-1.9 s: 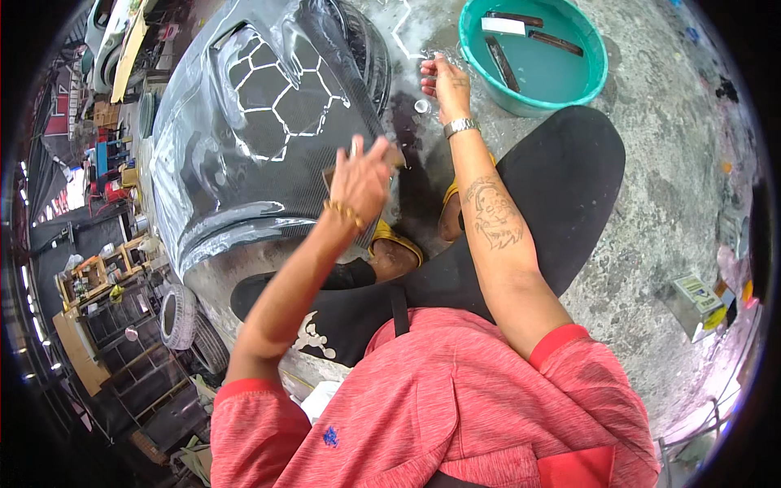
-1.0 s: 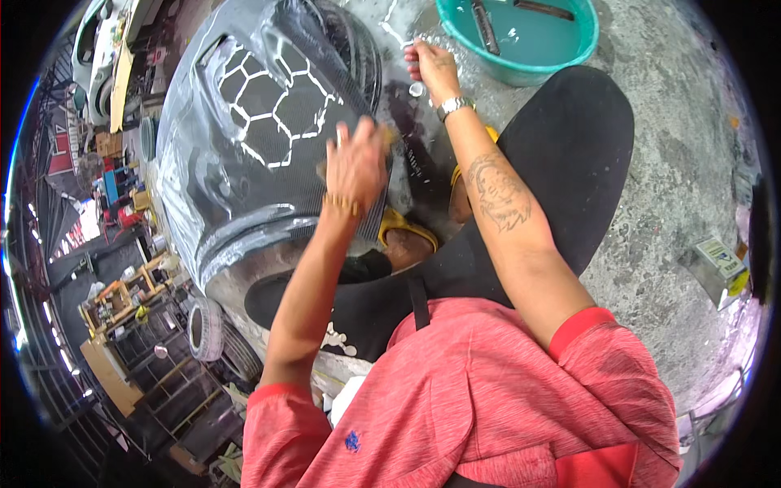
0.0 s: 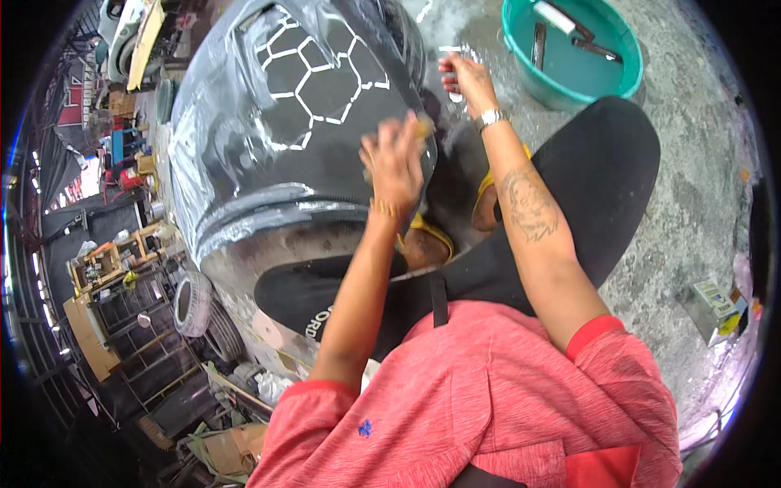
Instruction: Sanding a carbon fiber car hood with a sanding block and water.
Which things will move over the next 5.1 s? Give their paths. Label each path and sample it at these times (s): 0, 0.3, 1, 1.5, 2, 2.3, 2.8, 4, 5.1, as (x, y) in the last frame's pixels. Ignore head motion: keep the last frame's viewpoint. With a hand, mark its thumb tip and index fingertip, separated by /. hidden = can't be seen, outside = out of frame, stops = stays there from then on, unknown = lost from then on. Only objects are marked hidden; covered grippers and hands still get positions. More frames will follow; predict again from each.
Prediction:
wooden sanding block wrapped in dark sandpaper: (398, 150) (414, 177) (401, 226) (431, 206) (447, 201) (449, 202) (457, 202) (438, 223) (414, 151)
left hand: (417, 148)/(414, 120) (433, 174)/(436, 145) (424, 223)/(434, 197) (447, 217)/(459, 194) (469, 204)/(468, 176) (471, 201)/(473, 177) (478, 210)/(477, 180) (447, 233)/(463, 207) (411, 145)/(379, 121)
right hand: (450, 49)/(439, 62) (455, 57)/(445, 68) (445, 50)/(439, 62) (439, 57)/(449, 64) (439, 51)/(476, 52) (450, 48)/(483, 51) (447, 49)/(480, 55) (452, 50)/(474, 61) (412, 126)/(411, 115)

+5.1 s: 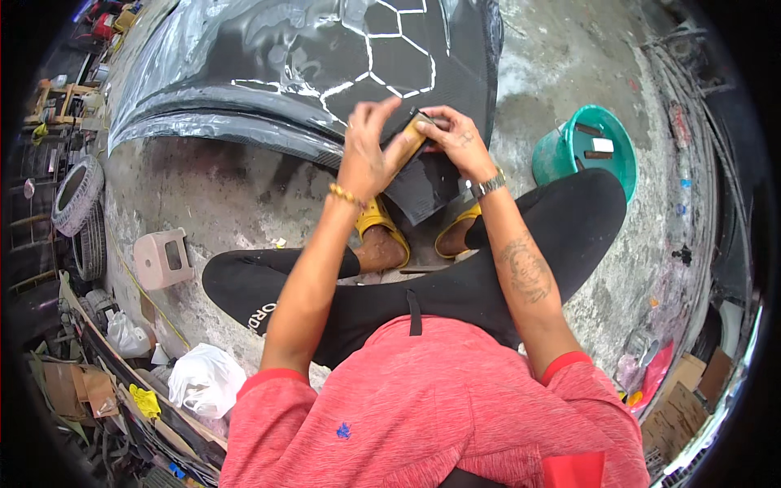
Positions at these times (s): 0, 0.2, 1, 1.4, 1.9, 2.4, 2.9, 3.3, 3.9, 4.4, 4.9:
wooden sanding block wrapped in dark sandpaper: (403, 145) (400, 137) (395, 152) (387, 157) (385, 161) (391, 160) (395, 162) (377, 211) (422, 193) (402, 208) (354, 216)
left hand: (407, 138)/(396, 100) (413, 156)/(404, 122) (394, 151)/(387, 137) (377, 143)/(378, 132) (368, 142)/(376, 139) (369, 144)/(392, 144) (374, 138)/(406, 137) (397, 220)/(407, 190) (438, 208)/(460, 190) (425, 214)/(445, 195) (372, 223)/(385, 198)
right hand: (415, 124)/(415, 114) (422, 112)/(415, 110) (406, 124)/(409, 112) (406, 127)/(406, 113) (400, 136)/(401, 136) (406, 128)/(408, 134) (409, 127)/(405, 109) (500, 81)/(519, 89) (468, 81)/(471, 93) stops

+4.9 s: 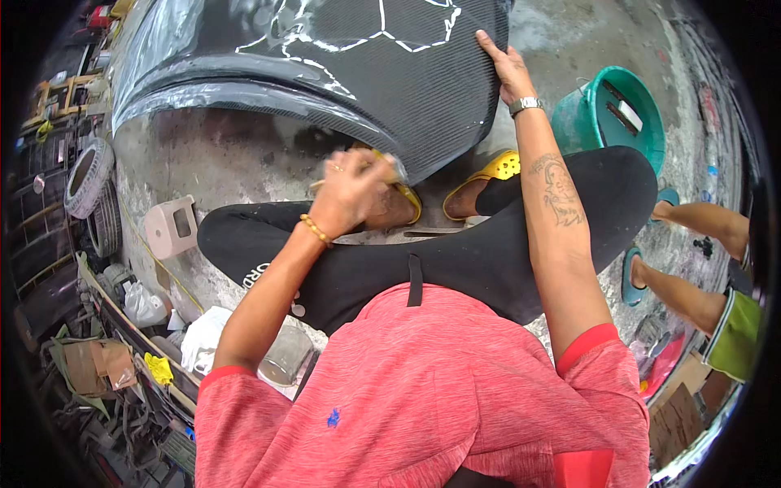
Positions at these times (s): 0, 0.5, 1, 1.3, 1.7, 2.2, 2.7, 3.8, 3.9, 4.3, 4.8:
wooden sanding block wrapped in dark sandpaper: (361, 174) (386, 176) (436, 161) (434, 135) (423, 145) (400, 148) (401, 163) (349, 143) (395, 193) (366, 160) (370, 173)
left hand: (380, 181)/(393, 155) (412, 178)/(429, 156) (457, 172)/(477, 150) (448, 149)/(461, 124) (441, 158)/(453, 133) (421, 154)/(432, 131) (417, 156)/(416, 131) (383, 154)/(380, 124) (404, 179)/(405, 150) (384, 164)/(376, 134) (389, 155)/(382, 132)
right hand: (480, 32)/(488, 44) (492, 36)/(499, 47) (490, 32)/(492, 45) (498, 36)/(509, 48) (507, 34)/(513, 47) (498, 32)/(506, 44) (498, 21)/(507, 36) (510, 33)/(520, 62) (508, 35)/(520, 63) (501, 34)/(521, 59) (498, 33)/(523, 59)

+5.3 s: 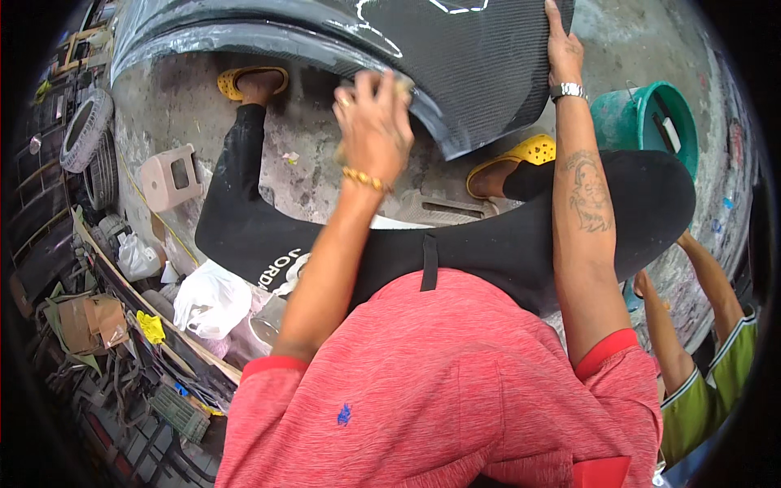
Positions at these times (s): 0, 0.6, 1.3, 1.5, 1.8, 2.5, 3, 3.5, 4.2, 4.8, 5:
wooden sanding block wrapped in dark sandpaper: (376, 116) (360, 71) (416, 102) (424, 101) (416, 4) outside outside (352, 7) outside outside outside
left hand: (413, 99)/(412, 77) (384, 91)/(413, 77) (425, 126)/(463, 117) (449, 118)/(469, 98) (437, 16)/outside outside outside (367, 8)/outside outside outside outside
right hand: (559, 4)/(558, 24) (559, 13)/(545, 22) (548, 22)/(549, 53) (545, 23)/(525, 40) (518, 11)/(498, 24) (489, 82)/(476, 90) (485, 61)/(489, 83) (498, 67)/(497, 93) (494, 73)/(496, 92) (491, 81)/(488, 100) (493, 77)/(491, 101)

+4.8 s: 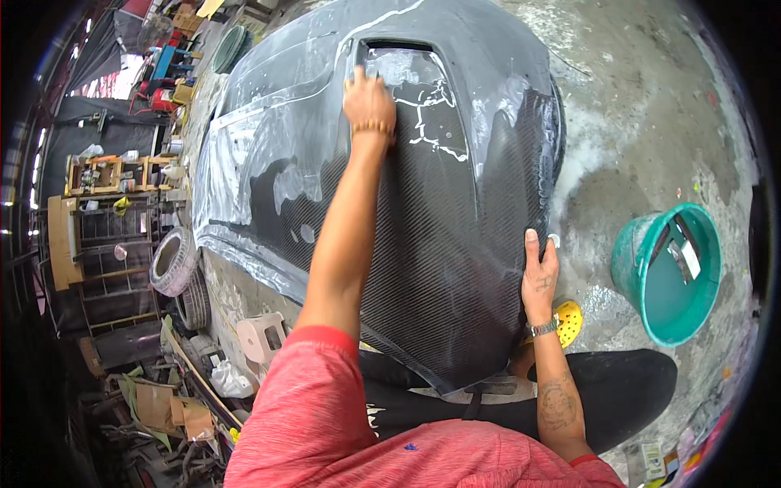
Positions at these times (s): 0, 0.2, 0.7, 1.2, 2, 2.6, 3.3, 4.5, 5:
wooden sanding block wrapped in dark sandpaper: (365, 87) (372, 143) (368, 111) (372, 67) (433, 213) (427, 243) (453, 199) (453, 115) (436, 79)
left hand: (380, 84)/(374, 82) (385, 136)/(378, 128) (383, 113)/(377, 109) (401, 71)/(392, 63) (454, 200)/(459, 173) (451, 233)/(459, 208) (480, 200)/(488, 174) (478, 138)/(480, 116) (467, 93)/(463, 73)
right hand: (531, 232)/(535, 244) (534, 224)/(538, 242) (525, 213)/(531, 231) (530, 217)/(538, 228) (530, 219)/(543, 227) (522, 212)/(534, 220) (530, 179)/(516, 189) (507, 163)/(492, 172) (503, 176)/(495, 195)

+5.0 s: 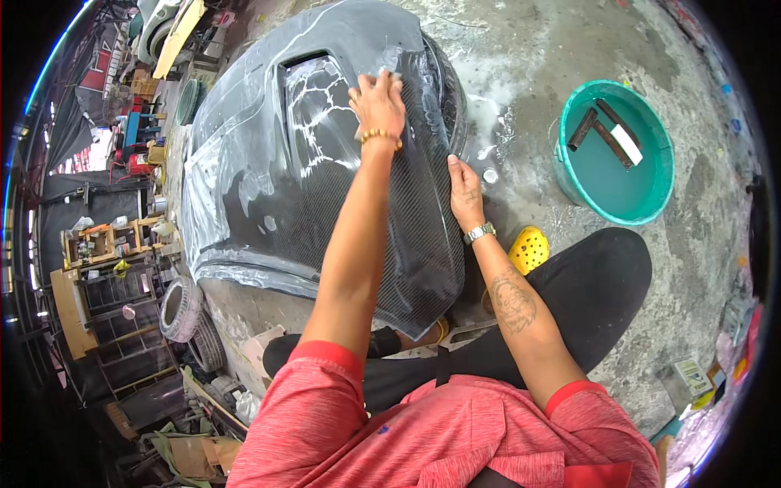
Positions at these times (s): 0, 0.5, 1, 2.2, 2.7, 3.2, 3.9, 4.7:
wooden sanding block wrapped in dark sandpaper: (377, 90) (443, 171) (489, 253) (420, 130) (409, 100) (397, 75) (441, 181) (375, 70)
left hand: (406, 95)/(399, 79) (460, 167)/(464, 140) (502, 249)/(507, 221) (434, 125)/(416, 112) (417, 95)/(405, 88) (418, 80)/(406, 69) (463, 169)/(456, 138) (398, 77)/(393, 76)
right hand: (458, 158)/(458, 179) (519, 101)/(509, 120) (628, 162)/(636, 173) (475, 141)/(478, 159) (473, 146)/(477, 171) (464, 141)/(466, 165) (479, 143)/(475, 166) (471, 144)/(469, 165)

